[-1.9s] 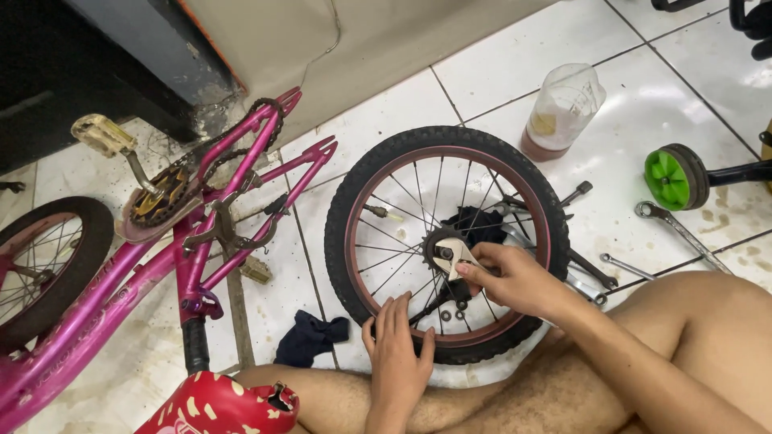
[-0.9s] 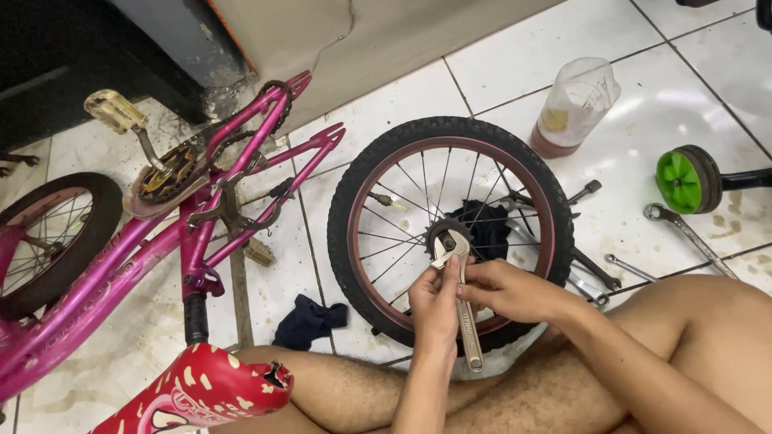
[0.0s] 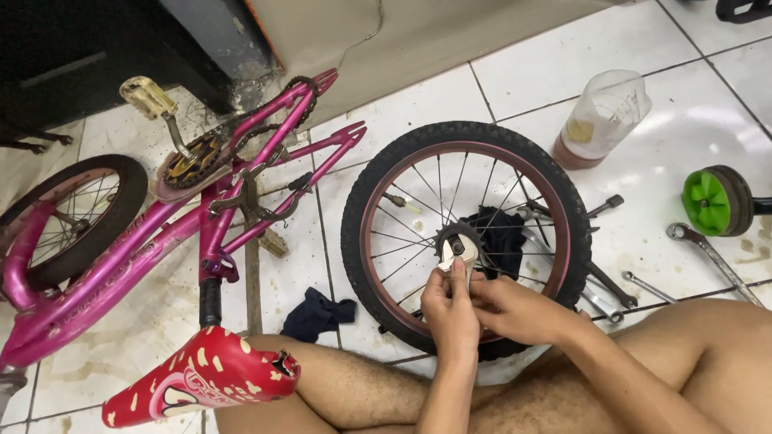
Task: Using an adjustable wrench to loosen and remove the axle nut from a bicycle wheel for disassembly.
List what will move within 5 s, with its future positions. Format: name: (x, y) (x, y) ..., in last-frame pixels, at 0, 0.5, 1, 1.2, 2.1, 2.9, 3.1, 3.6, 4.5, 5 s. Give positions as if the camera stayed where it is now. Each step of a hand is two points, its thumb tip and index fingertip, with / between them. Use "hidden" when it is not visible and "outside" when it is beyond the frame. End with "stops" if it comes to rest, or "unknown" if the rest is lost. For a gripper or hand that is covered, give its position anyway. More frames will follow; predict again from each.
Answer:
silver adjustable wrench: (462, 280) (472, 299) (472, 297) (470, 300) (462, 301) (476, 263) (476, 267) (471, 265) (482, 264) (485, 264)
left hand: (457, 263)/(470, 278) (468, 266)/(473, 268) (460, 261)/(468, 270) (460, 260)/(471, 276) (445, 281)/(449, 290) (424, 307)/(408, 290) (428, 309)/(410, 301) (429, 308)/(408, 301) (398, 309)/(403, 301) (402, 303)/(405, 301)
right hand: (469, 317)/(460, 314) (491, 270)/(490, 309) (490, 244)/(495, 283) (483, 249)/(490, 284) (468, 265)/(441, 280) (461, 256)/(490, 294) (462, 256)/(475, 295) (460, 262)/(458, 274) (468, 260)/(486, 284) (470, 258)/(488, 277)

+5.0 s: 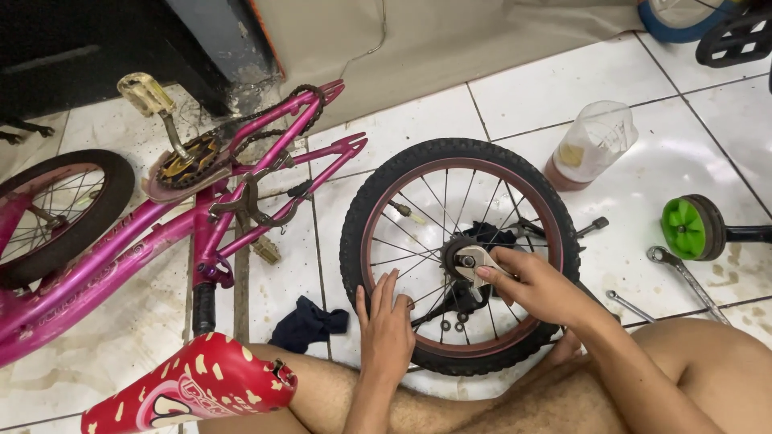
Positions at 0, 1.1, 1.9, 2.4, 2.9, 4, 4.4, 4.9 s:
silver adjustable wrench: (495, 277) (493, 285) (509, 300) (513, 305) (509, 303) (506, 299) (503, 292) (500, 284)
left hand: (406, 314)/(409, 312) (405, 318)/(411, 314) (404, 313)/(409, 311) (403, 316)/(409, 310) (403, 314)/(408, 310) (403, 312)/(408, 309) (405, 313)/(409, 311) (408, 307)/(382, 271)
right hand: (481, 271)/(497, 291) (475, 280)/(478, 288) (481, 280)/(475, 279) (483, 281)/(480, 300) (480, 282)/(477, 299) (477, 279)/(473, 295) stops

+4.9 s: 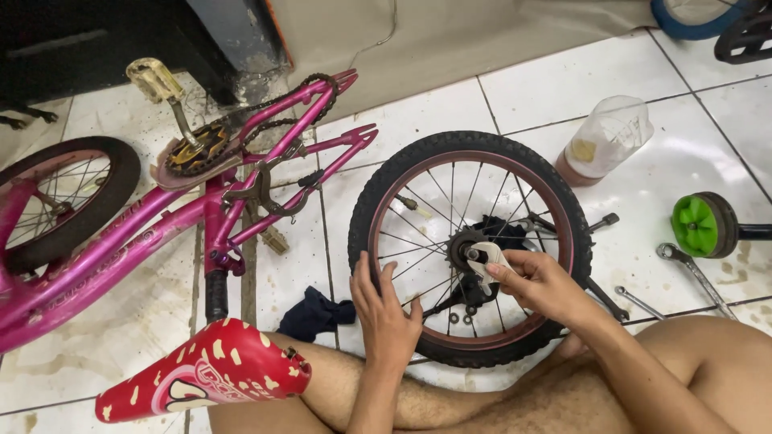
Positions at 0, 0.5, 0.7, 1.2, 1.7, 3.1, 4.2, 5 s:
silver adjustable wrench: (511, 277) (510, 278) (513, 278) (517, 265) (520, 263) stops
right hand: (489, 269)/(489, 286) (489, 301)/(493, 287) (493, 306)/(491, 275) (512, 281)/(503, 253) (515, 277)/(514, 256) (512, 283)/(514, 260) (511, 267)/(511, 270) (518, 267)/(509, 264)

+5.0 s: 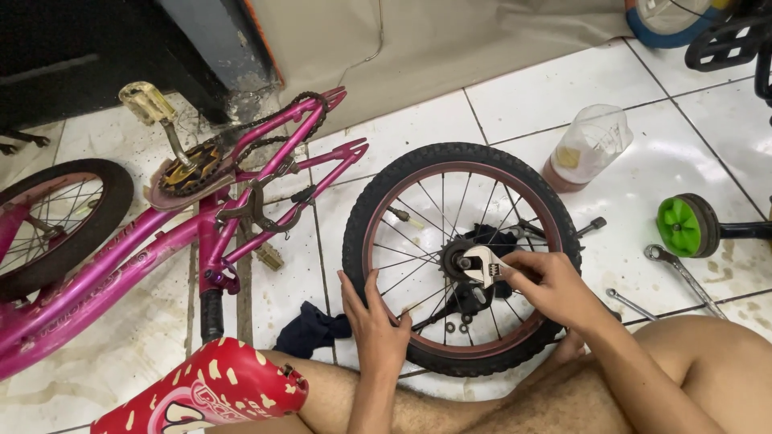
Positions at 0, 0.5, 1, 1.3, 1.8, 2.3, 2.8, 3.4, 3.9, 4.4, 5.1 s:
silver adjustable wrench: (514, 274) (514, 273) (514, 271) (515, 271) (516, 271) (518, 272) (516, 271) (520, 269) (514, 241) (497, 223) (504, 220)
right hand: (508, 273)/(500, 271) (495, 273)/(500, 274) (496, 268)/(499, 273) (497, 268)/(498, 273) (493, 268)/(500, 273) (495, 267)/(501, 274) (493, 270)/(504, 275) (493, 274)/(506, 277) (513, 250)/(496, 232) (505, 241)/(486, 221) (497, 224)/(535, 195)

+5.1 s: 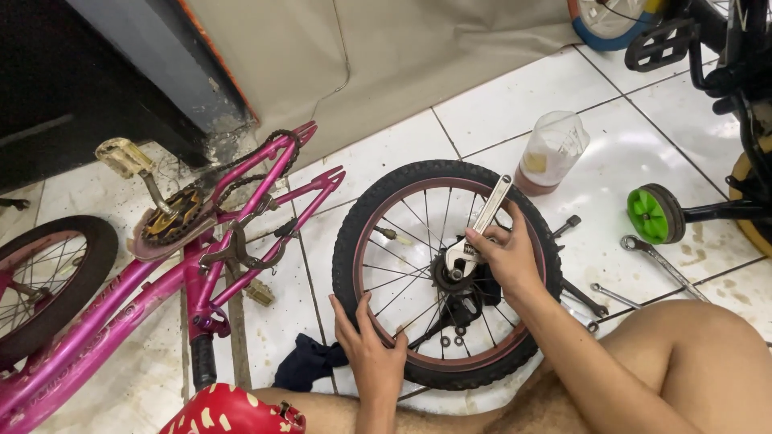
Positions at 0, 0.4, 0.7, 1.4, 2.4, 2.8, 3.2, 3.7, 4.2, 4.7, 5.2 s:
silver adjustable wrench: (478, 229) (500, 229) (497, 229) (485, 231) (512, 234) (498, 283) (496, 295) (478, 296) (505, 292) (499, 290) (498, 291)
left hand: (401, 339)/(369, 294) (402, 337)/(369, 294) (402, 336)/(371, 294) (402, 337)/(369, 296) (409, 332)/(370, 296) (476, 313)/(468, 302) (472, 307)/(475, 313) (480, 307)/(488, 311) (370, 324)/(337, 306) (382, 314)/(343, 298) (381, 314)/(344, 300)
right hand: (470, 234)/(504, 201) (487, 232)/(499, 220) (486, 234)/(495, 217) (473, 237)/(481, 217) (503, 235)/(509, 225) (493, 281)/(487, 283) (491, 297)/(488, 321) (491, 290)/(489, 318) (502, 284)/(506, 305) (494, 287)/(506, 314) (492, 285)/(503, 317)

